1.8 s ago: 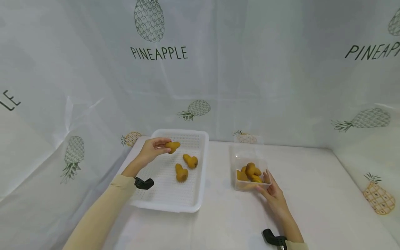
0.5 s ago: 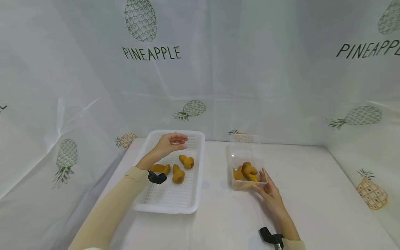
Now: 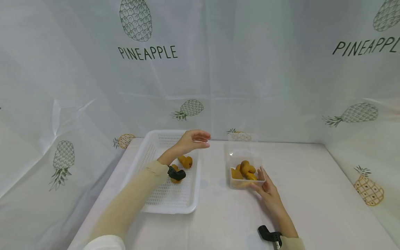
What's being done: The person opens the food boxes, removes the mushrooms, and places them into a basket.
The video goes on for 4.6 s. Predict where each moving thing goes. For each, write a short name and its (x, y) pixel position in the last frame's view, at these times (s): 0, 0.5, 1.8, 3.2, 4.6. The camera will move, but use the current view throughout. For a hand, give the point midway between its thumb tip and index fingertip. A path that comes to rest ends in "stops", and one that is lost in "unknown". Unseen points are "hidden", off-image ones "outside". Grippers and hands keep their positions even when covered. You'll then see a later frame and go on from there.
left hand: (210, 142) (235, 150) (255, 167) (253, 168) (257, 173)

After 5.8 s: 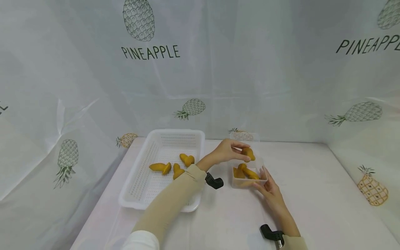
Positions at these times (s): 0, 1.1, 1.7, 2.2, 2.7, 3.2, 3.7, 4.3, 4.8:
small yellow mushroom with brown cap: (249, 153) (213, 139) (190, 142) (176, 144) (168, 160) stops
left hand: (252, 154) (214, 139) (189, 141) (174, 144) (169, 145) (173, 145) (186, 143) (217, 149) (242, 158)

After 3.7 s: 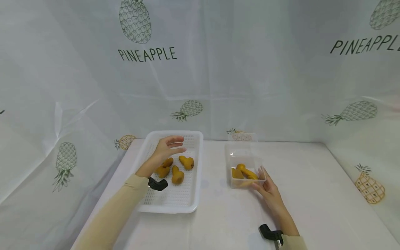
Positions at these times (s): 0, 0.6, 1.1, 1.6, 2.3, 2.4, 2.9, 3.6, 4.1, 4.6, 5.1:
left hand: (184, 145) (215, 150) (240, 158) (248, 167) (248, 175) (247, 175) (245, 178) (245, 178) (245, 177) (247, 175) (248, 167)

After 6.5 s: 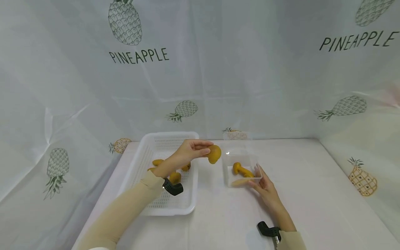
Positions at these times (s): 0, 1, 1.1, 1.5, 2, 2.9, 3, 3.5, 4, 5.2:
yellow mushroom with wide cap: (214, 153) (180, 171) (172, 192) stops
left hand: (212, 149) (180, 169) (177, 171) (175, 172) (179, 167) (211, 154) (217, 153) (237, 155) (250, 163) (256, 177)

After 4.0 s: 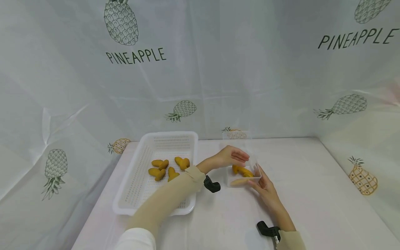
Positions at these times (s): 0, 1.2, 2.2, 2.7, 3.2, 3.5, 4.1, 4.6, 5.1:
long yellow mushroom: (240, 181) (240, 181) (241, 180) (242, 178) (244, 170) (242, 166) (229, 158) (207, 151) (183, 158)
left hand: (249, 163) (256, 177) (256, 179) (255, 175) (253, 166) (250, 160) (233, 150) (209, 143) (185, 149)

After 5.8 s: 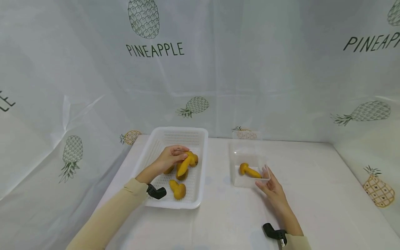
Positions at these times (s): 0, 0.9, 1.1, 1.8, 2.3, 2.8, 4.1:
long yellow mushroom: (186, 164) (191, 172) stops
left hand: (188, 155) (200, 149) (209, 148) (245, 156) (260, 165) (263, 168) (264, 176)

